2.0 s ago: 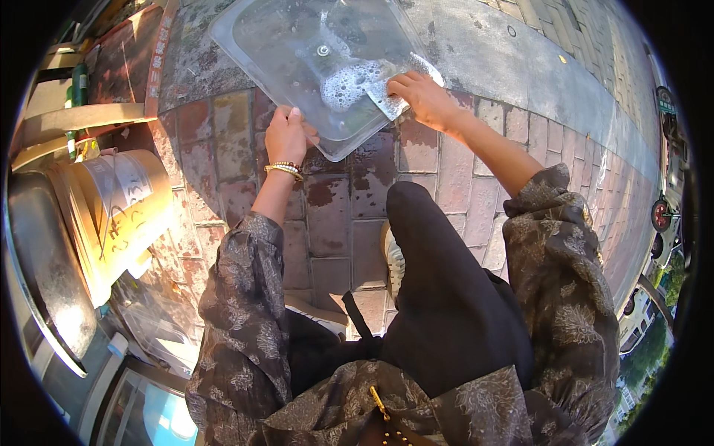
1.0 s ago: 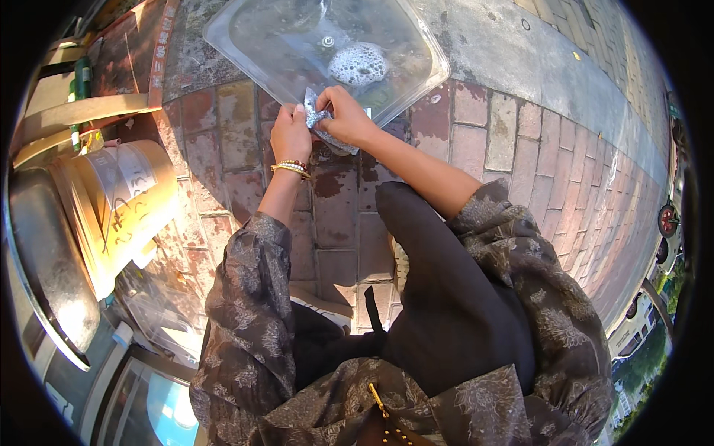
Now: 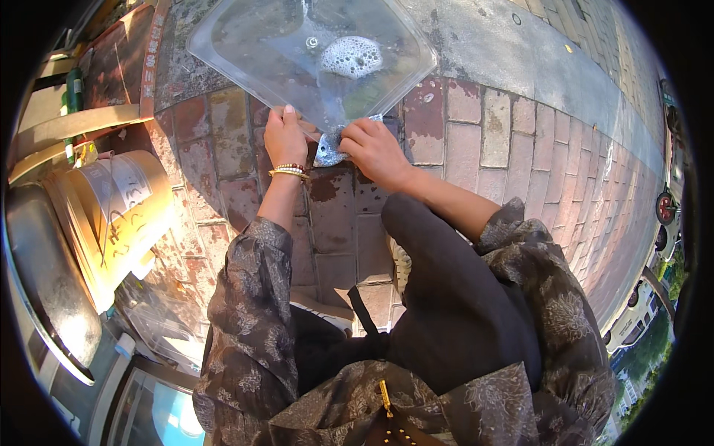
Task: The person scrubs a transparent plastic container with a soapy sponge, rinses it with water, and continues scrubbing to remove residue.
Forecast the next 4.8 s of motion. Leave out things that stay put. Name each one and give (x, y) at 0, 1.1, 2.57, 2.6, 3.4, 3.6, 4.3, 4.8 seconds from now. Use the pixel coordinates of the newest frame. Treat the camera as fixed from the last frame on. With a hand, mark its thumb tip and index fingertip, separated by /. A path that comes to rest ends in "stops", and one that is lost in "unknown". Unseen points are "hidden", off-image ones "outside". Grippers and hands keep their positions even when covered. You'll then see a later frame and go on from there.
transparent plastic container: (312, 56) (310, 47) (312, 57) (310, 59) (331, 64) (332, 65) (329, 62) (327, 64)
silver scouring sponge: (335, 145) (392, 69) outside outside (268, 10) outside outside (303, 4)
left hand: (288, 107)/(296, 116) (315, 127)/(300, 104) (305, 128)/(294, 111) (304, 129)/(293, 112) (299, 127)/(293, 112) (295, 126)/(290, 112) (263, 79)/(242, 61) (268, 80)/(244, 63)
right hand: (349, 155)/(346, 147) (403, 81)/(410, 56) outside outside outside outside outside outside

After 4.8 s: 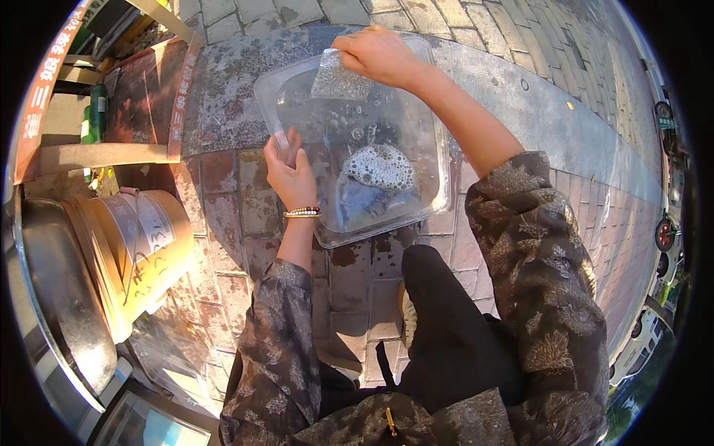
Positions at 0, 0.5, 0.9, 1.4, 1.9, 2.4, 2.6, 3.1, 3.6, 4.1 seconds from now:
transparent plastic container: (357, 138) (356, 139) (352, 139) (361, 139) (362, 139) (363, 142) (370, 143) (368, 139) (372, 135) (375, 133)
silver scouring sponge: (340, 77) (332, 73) (337, 80) (286, 105) (392, 68) (336, 80) (409, 72) (429, 114) (419, 85) (423, 62)
left hand: (302, 148)/(280, 128) (300, 150)/(280, 129) (298, 155)/(276, 137) (305, 156)/(282, 135) (307, 151)/(286, 129) (307, 156)/(288, 137) (315, 153)/(295, 132) (313, 149)/(293, 127) (314, 148)/(296, 127) (319, 146)/(298, 121)
right hand: (341, 54)/(339, 51) (333, 53)/(333, 53) (329, 54)/(337, 56) (282, 78)/(290, 80) (390, 43)/(391, 48) (334, 63)/(339, 60) (419, 52)/(422, 51) (446, 97)/(446, 103) (440, 71)/(441, 79) (445, 56)/(446, 63)

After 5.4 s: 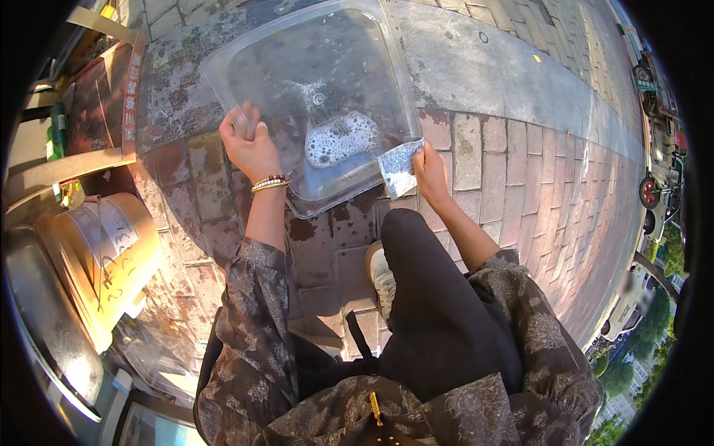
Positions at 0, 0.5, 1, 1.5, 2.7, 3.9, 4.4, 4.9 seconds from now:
transparent plastic container: (316, 103) (248, 135) (245, 129) (240, 128) (243, 131) (242, 131) (253, 131) (241, 128)
silver scouring sponge: (400, 168) (324, 69) (300, 60) (331, 119) (305, 114) (313, 151) (289, 38) (326, 146)
left hand: (261, 124)/(237, 108) (240, 83)/(227, 57) (232, 49)/(218, 60) (213, 66)/(197, 75) (180, 131)/(173, 122) (181, 142)/(169, 135) (185, 146)/(172, 139) (188, 154)/(176, 150)
right hand: (417, 145)/(415, 146) (315, 41)/(319, 37) (316, 36)/(325, 38) (338, 87)/(346, 90) (317, 99)/(322, 105) (323, 130)/(331, 136) (287, 22)/(295, 26) (337, 126)/(342, 132)

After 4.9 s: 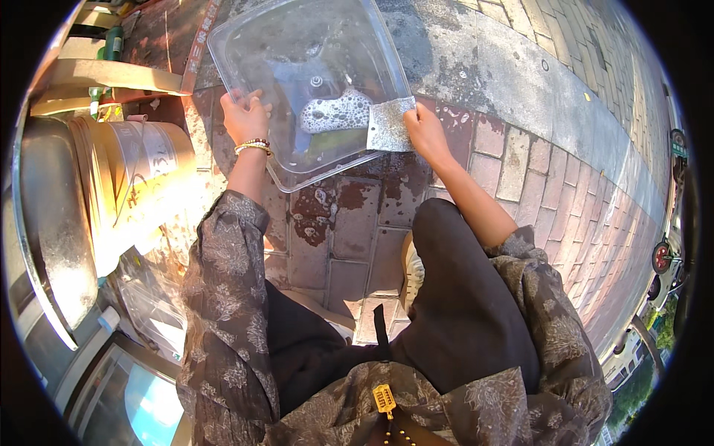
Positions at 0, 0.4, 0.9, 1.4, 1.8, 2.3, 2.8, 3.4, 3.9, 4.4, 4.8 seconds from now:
transparent plastic container: (312, 87) (315, 84) (322, 78) (321, 71) (321, 70) (374, 15) (344, 26) (310, 34) (318, 39) (333, 41) (340, 34)
silver scouring sponge: (390, 125) (395, 99) (415, 82) (403, 44) (437, 43) outside outside outside outside outside outside
left hand: (253, 98)/(240, 92) (267, 121)/(248, 119) (279, 117)/(257, 114) (369, 137)/(363, 101) (340, 115)/(351, 91) (318, 43)/(317, 13) (284, 35)/(297, 27) (235, 42)/(268, 55) (251, 41)/(272, 61) (278, 39)/(289, 65) (284, 36)/(290, 63)
right hand: (406, 108)/(407, 116) (410, 104)/(408, 113) (424, 82)/(424, 85) (424, 35)/(419, 30) (478, 44)/(473, 34) (420, 64)/(428, 52) outside (268, 3)/outside (267, 11)/outside outside outside

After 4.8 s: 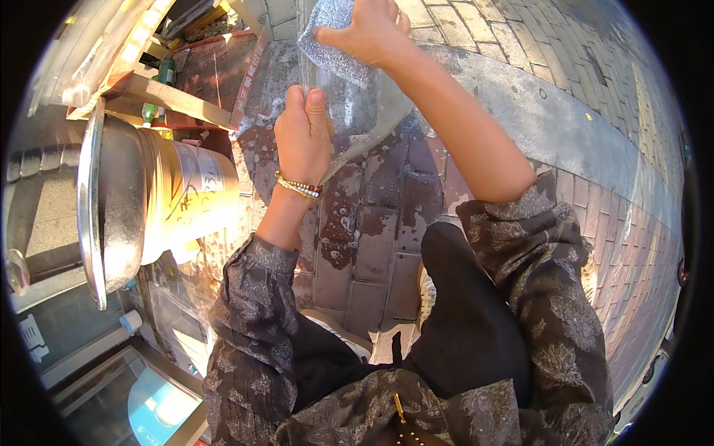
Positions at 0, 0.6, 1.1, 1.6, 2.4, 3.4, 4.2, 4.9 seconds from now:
transparent plastic container: (353, 87) (345, 87) (349, 88) (384, 83) (361, 82) (301, 96) (292, 121) (309, 161)
silver scouring sponge: (332, 45) (333, 69) (329, 42) (360, 20) (321, 8) (348, 108) (294, 118) (347, 119)
left hand: (316, 89)/(321, 107) (316, 91)/(318, 107) (314, 89)/(316, 108) (333, 96)/(332, 109) (333, 88)/(327, 104) (243, 90)/(271, 100) (247, 162)/(268, 161) (256, 203)/(275, 212)
right hand: (320, 48)/(348, 6) (317, 88)/(341, 20) (310, 58)/outside (327, 19)/outside (327, 29)/outside (331, 131)/(337, 93) (284, 147)/(271, 121) (342, 116)/(341, 99)

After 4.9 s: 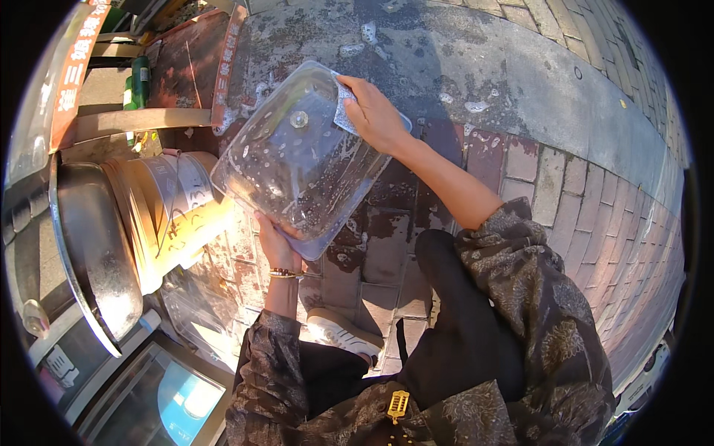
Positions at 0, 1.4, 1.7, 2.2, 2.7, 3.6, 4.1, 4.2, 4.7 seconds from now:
transparent plastic container: (307, 156) (305, 133) (303, 131) (296, 137) (297, 144) (321, 139) (344, 134) (359, 131) (374, 147)
silver scouring sponge: (347, 107) (376, 23) (381, 44) (390, 86) (310, 89) (367, 23) (463, 109) (471, 117) (476, 124)
left hand: (251, 213)/(273, 219) (258, 210)/(282, 225) (247, 202)/(272, 220) (243, 193)/(267, 211) (245, 202)/(270, 219) (281, 198)/(301, 222) (307, 173)/(320, 201) (321, 171)/(331, 196) (346, 188)/(349, 214)
right hand: (340, 105)/(337, 81) (380, 29)/(364, 24) (416, 95)/(398, 80) (391, 96)/(386, 58) (286, 123)/(272, 85) (373, 20)/(355, 6) (459, 100)/(459, 67) (467, 111)/(463, 78) (470, 111)/(469, 95)

